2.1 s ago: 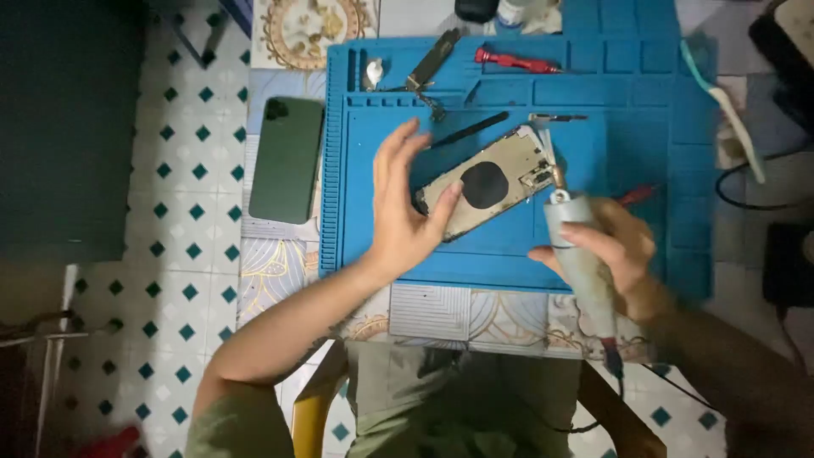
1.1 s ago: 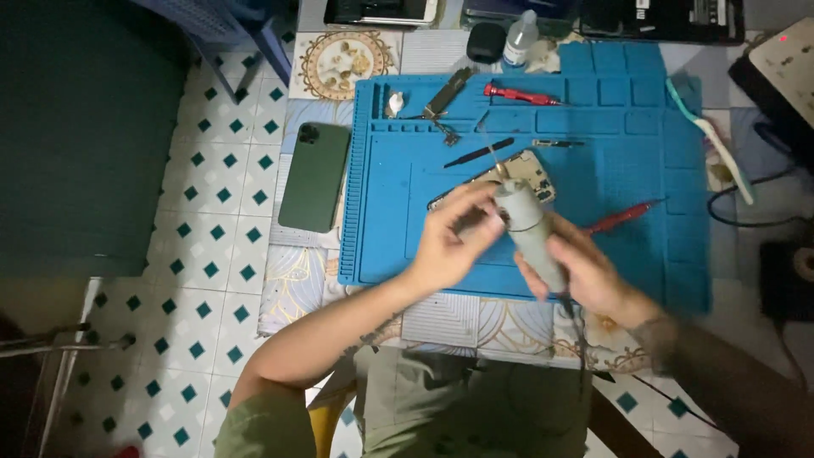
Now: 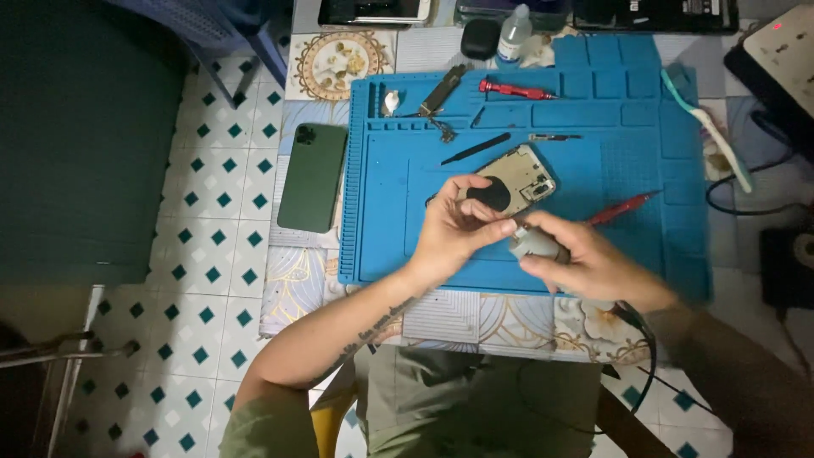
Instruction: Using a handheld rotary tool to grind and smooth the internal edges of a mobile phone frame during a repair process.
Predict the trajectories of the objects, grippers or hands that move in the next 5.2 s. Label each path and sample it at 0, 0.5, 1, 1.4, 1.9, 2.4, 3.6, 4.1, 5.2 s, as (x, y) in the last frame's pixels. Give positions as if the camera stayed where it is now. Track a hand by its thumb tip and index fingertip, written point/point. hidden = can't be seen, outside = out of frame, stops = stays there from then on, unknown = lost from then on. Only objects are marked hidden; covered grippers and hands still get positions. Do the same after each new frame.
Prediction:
grey rotary tool: (552, 253) (561, 233) (557, 238) (556, 240) (554, 242) (555, 248) (564, 228) (579, 205) (579, 205)
thin metal grinding bit: (481, 219) (500, 184) (490, 196) (487, 199) (482, 202) (482, 212) (484, 210) (514, 216) (508, 248)
small brass collet nut: (504, 225) (514, 200) (507, 207) (504, 212) (498, 214) (495, 221) hidden hidden hidden
brass collet chuck: (515, 230) (523, 208) (517, 215) (513, 219) (508, 221) (505, 228) (503, 213) (531, 227) (533, 254)
left hand: (514, 231)/(491, 186) (453, 177)/(468, 173) (502, 212)/(488, 171) (509, 223)/(485, 175) (496, 205)/(470, 167) (511, 225)/(488, 181) (496, 217)/(486, 180) (491, 206)/(481, 178) (504, 221)/(507, 217)
right hand: (519, 264)/(511, 235) (532, 243)/(522, 217) (523, 251)/(518, 224) (520, 252)/(516, 225) (518, 251)/(514, 226) (515, 258)/(509, 232) (529, 238)/(536, 198) (535, 226)/(541, 231) (535, 249)/(518, 254)

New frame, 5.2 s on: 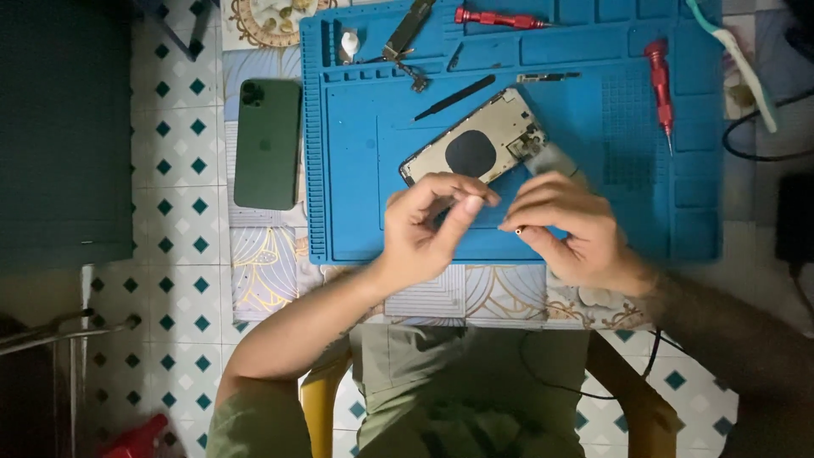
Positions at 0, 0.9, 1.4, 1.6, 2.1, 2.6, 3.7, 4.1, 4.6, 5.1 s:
thin metal grinding bit: (490, 224) (503, 219) (515, 222) (518, 223) (514, 214) (513, 204) (504, 186) (502, 182) (467, 160) (475, 199)
brass collet chuck: (519, 230) (522, 245) (518, 245) (521, 238) (524, 239) (516, 230) hidden hidden (518, 212) (509, 219)
left hand: (483, 195)/(486, 190) (519, 243)/(526, 234) (519, 242)/(527, 238) (517, 241)/(525, 242) (521, 241)/(523, 234) (516, 230)/(521, 229) (504, 212)/(511, 218) (505, 202)/(513, 215) (483, 194)/(491, 177) (489, 205)/(489, 176)
right hand: (521, 225)/(503, 230) (522, 239)/(512, 238) (518, 234)/(509, 235) (513, 234)/(509, 235) (519, 229)/(511, 241) (506, 226)/(509, 242) (500, 221)/(501, 247) (496, 216)/(507, 242) (515, 212)/(503, 216) (506, 217)/(497, 219)

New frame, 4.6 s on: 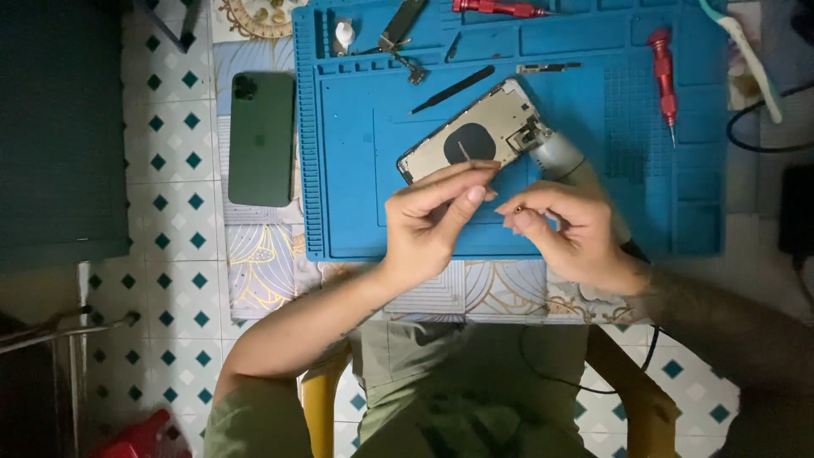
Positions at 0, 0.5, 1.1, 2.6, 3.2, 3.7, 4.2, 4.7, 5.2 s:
thin metal grinding bit: (467, 156) (476, 196) (492, 210) (504, 218) (500, 223) (490, 207) (501, 220) stops
brass collet chuck: (519, 209) (509, 216) (509, 217) (522, 225) (512, 227) (518, 220) (514, 220) stops
left hand: (483, 191)/(492, 174) (489, 202)/(490, 172) (495, 204)/(498, 191) (495, 209)/(499, 202) (502, 218)/(507, 216) (497, 208)/(500, 206) (510, 217)/(518, 222) (501, 214)/(512, 212) (503, 217)/(512, 216)
right hand: (516, 209)/(503, 213) (507, 214)/(498, 216) (506, 215)/(505, 227) (523, 226)/(524, 249) (510, 227)/(518, 255) (522, 221)/(521, 242) (515, 221)/(514, 240) (521, 216)/(509, 222) (515, 220)/(512, 229)

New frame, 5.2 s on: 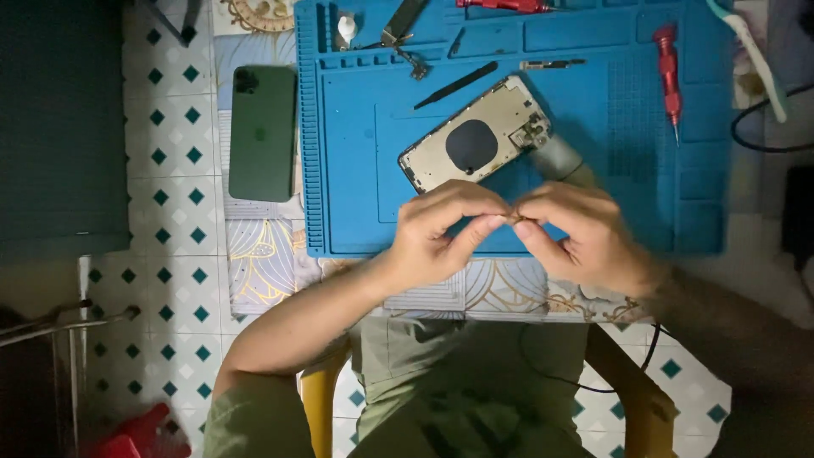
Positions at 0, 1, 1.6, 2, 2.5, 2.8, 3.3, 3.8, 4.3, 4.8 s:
grey rotary tool: (579, 181) (579, 181) (579, 181) (579, 181) (561, 185) (542, 220) (545, 221) (542, 224) (537, 225) (531, 237)
thin metal grinding bit: (502, 218) (506, 215) (507, 220) (502, 224) (446, 158) (465, 171) (467, 172) (470, 180) (472, 186) (468, 173)
brass collet chuck: (514, 219) (520, 219) (524, 227) (523, 231) (468, 166) (486, 185) (488, 186) (490, 194) stops
left hand: (505, 213)/(514, 212) (510, 216)/(518, 210) (509, 219)/(514, 219) (520, 231)/(525, 224) (449, 163)/(452, 147) (463, 179)/(468, 163) (466, 181)/(468, 166) (474, 187)/(476, 181) (478, 190)/(481, 193) (475, 173)/(481, 175)
right hand: (517, 216)/(514, 225) (522, 222)/(524, 237) (524, 227)/(527, 240) (526, 236)/(526, 246) (527, 198)/(545, 144) (513, 232)/(523, 180) (516, 237)/(522, 181) (512, 238)/(518, 185) (510, 238)/(517, 185) (508, 248)/(506, 197)

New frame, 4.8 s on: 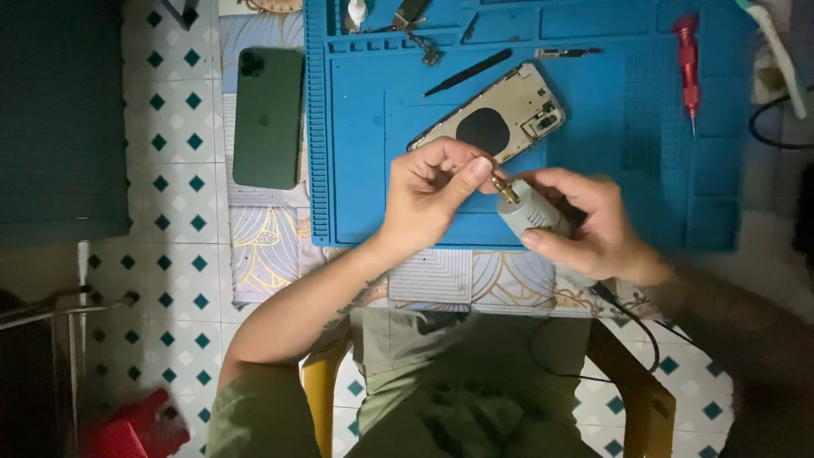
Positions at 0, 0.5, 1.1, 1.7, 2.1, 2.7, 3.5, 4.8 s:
grey rotary tool: (544, 229) (545, 226) (550, 227) (554, 226) (570, 217) (556, 217) (553, 216) (552, 226)
thin metal grinding bit: (480, 163) (485, 161) (488, 156) (507, 146) (506, 137) (484, 149) (481, 147) (479, 162)
small brass collet nut: hidden hidden hidden hidden hidden (464, 137) (495, 164) (495, 177)
brass collet chuck: (502, 187) (507, 183) (510, 180) (521, 175) (529, 163) (510, 171) (507, 177) (509, 187)
left hand: (488, 162)/(493, 164) (499, 170)/(498, 146) (493, 170)/(483, 114) (491, 181)/(441, 74) (476, 151)/(486, 147) (453, 124)/(441, 101) (491, 157)/(481, 129) (503, 186)/(475, 94)
right hand: (518, 240)/(517, 188) (525, 233)/(522, 186) (537, 230)/(521, 185) (549, 222)/(523, 186) (543, 217)/(536, 165) (529, 218)/(527, 174) (522, 220)/(519, 176) (532, 224)/(514, 186)

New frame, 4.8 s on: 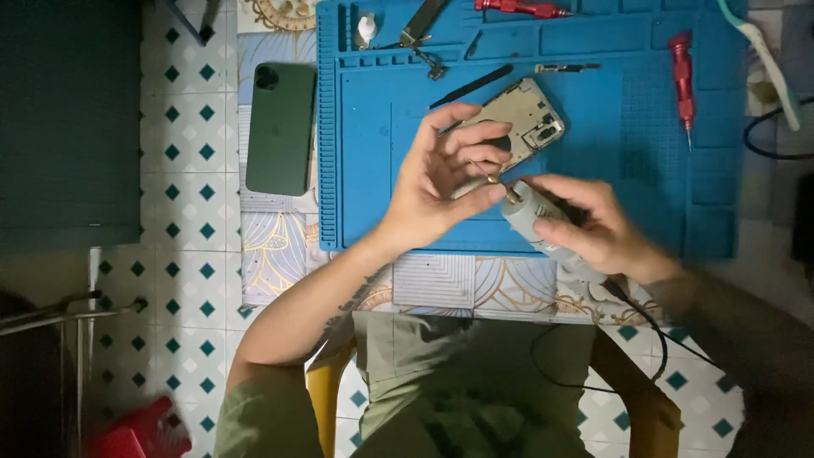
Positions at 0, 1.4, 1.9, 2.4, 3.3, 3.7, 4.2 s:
grey rotary tool: (551, 230) (559, 228) (559, 212) (535, 225) (537, 241) stops
thin metal grinding bit: (481, 170) (495, 157) (579, 106) (641, 150) (651, 176) (643, 171) (642, 176)
small brass collet nut: (496, 183) (508, 174) (575, 135) (615, 166) (621, 194) stops
brass collet chuck: (510, 195) (521, 188) (573, 155) (597, 180) (599, 207) stops
left hand: (503, 192)/(476, 106) (497, 184)/(451, 92) (565, 255)/(567, 221) (520, 239)/(540, 218) (519, 262)/(540, 227) stops
right hand: (532, 230)/(515, 193) (548, 226)/(522, 196) (599, 199)/(558, 149) (618, 182)/(604, 155) (613, 208)/(629, 163) (615, 199)/(618, 159) (618, 199)/(624, 150)

